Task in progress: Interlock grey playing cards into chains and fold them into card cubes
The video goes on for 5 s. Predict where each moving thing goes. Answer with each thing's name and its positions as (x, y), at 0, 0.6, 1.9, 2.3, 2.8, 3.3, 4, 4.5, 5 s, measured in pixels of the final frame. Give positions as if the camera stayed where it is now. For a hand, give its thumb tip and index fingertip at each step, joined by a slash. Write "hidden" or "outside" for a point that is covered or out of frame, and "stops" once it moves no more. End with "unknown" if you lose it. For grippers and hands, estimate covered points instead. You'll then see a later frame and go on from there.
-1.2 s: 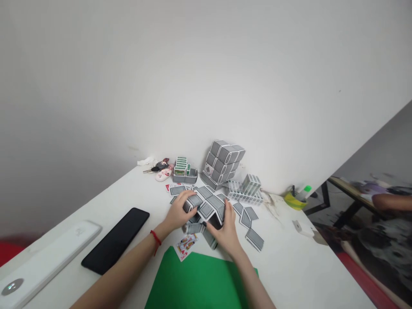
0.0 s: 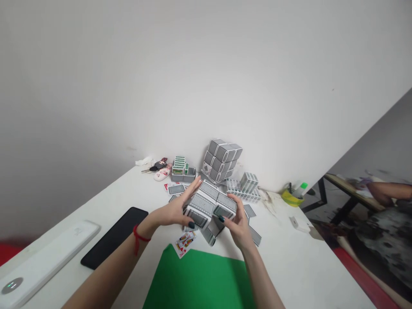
left hand: (194, 225)/(200, 179) (202, 223)/(211, 185) (191, 194)/(205, 189) (193, 199)/(206, 191) (194, 200)/(207, 189) (199, 192)/(211, 191) stops

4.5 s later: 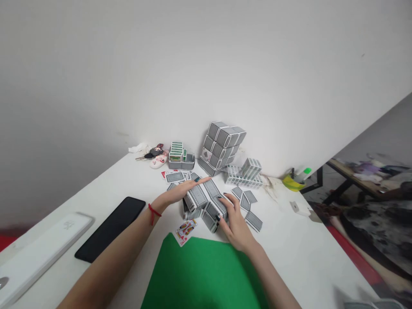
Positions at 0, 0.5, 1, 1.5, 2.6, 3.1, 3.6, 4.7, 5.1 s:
left hand: (200, 184)/(212, 179) (201, 184)/(213, 180) (200, 182)/(213, 180) (198, 184)/(210, 180) (197, 185)/(210, 182) (197, 185)/(209, 181) (197, 186)/(209, 184) (184, 201)/(179, 205) (187, 212)/(187, 213)

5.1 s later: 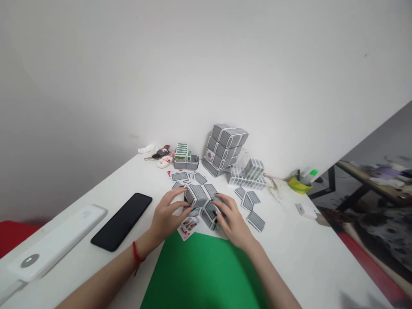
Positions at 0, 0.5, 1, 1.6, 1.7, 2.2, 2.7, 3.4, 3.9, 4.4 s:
grey interlocked card panel: (205, 197) (206, 198) (206, 198) (210, 189) (210, 188) (210, 187) (211, 187) stops
grey folded card box base: (205, 213) (205, 213) (205, 213) (207, 206) (208, 205) stops
left hand: (189, 207)/(189, 208) (191, 209)/(192, 212) (189, 208)/(190, 211) (196, 200)/(198, 204) (197, 199)/(199, 201) (196, 196)/(198, 198) stops
right hand: (219, 213)/(212, 203) (220, 214)/(218, 201) (219, 226)/(216, 225) (223, 211)/(219, 207) (224, 206)/(220, 204) (222, 209)/(222, 207) (218, 197)/(212, 204) (221, 207)/(218, 205) stops

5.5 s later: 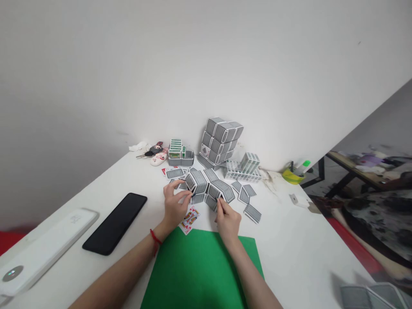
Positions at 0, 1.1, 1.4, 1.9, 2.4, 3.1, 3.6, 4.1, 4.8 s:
left hand: (190, 193)/(192, 194) (190, 194)/(192, 196) (192, 196)/(194, 197) (192, 196)/(194, 197) (192, 196)/(194, 197) (193, 197)/(196, 197) (192, 195)/(195, 196) (191, 195)/(195, 196) (196, 200)/(187, 185)
right hand: (219, 202)/(215, 201) (219, 203)/(216, 200) (220, 204)/(218, 202) (221, 206)/(219, 202) (220, 210)/(220, 202) (224, 203)/(228, 194) (216, 186)/(214, 178) (205, 188)/(195, 172) (206, 188)/(197, 172)

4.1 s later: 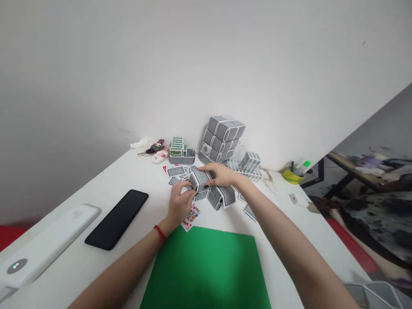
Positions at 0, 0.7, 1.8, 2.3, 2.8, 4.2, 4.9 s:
left hand: (193, 193)/(196, 194) (197, 198)/(188, 183) (195, 197)/(189, 178) (195, 197)/(190, 179) (195, 197)/(190, 178) (194, 194)/(191, 178) (194, 194)/(191, 181)

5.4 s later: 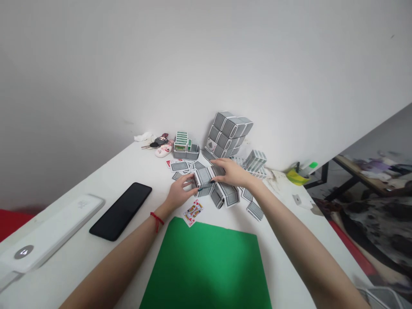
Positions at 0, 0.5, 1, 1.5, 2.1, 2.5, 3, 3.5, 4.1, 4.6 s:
right hand: (212, 181)/(209, 162) (219, 190)/(226, 168) (214, 198)/(213, 190) (199, 208)/(215, 188) (201, 205)/(213, 188) (207, 205)/(212, 191) (229, 182)/(234, 171) (223, 188)/(230, 175) (224, 190)/(227, 177) (224, 191)/(227, 179)

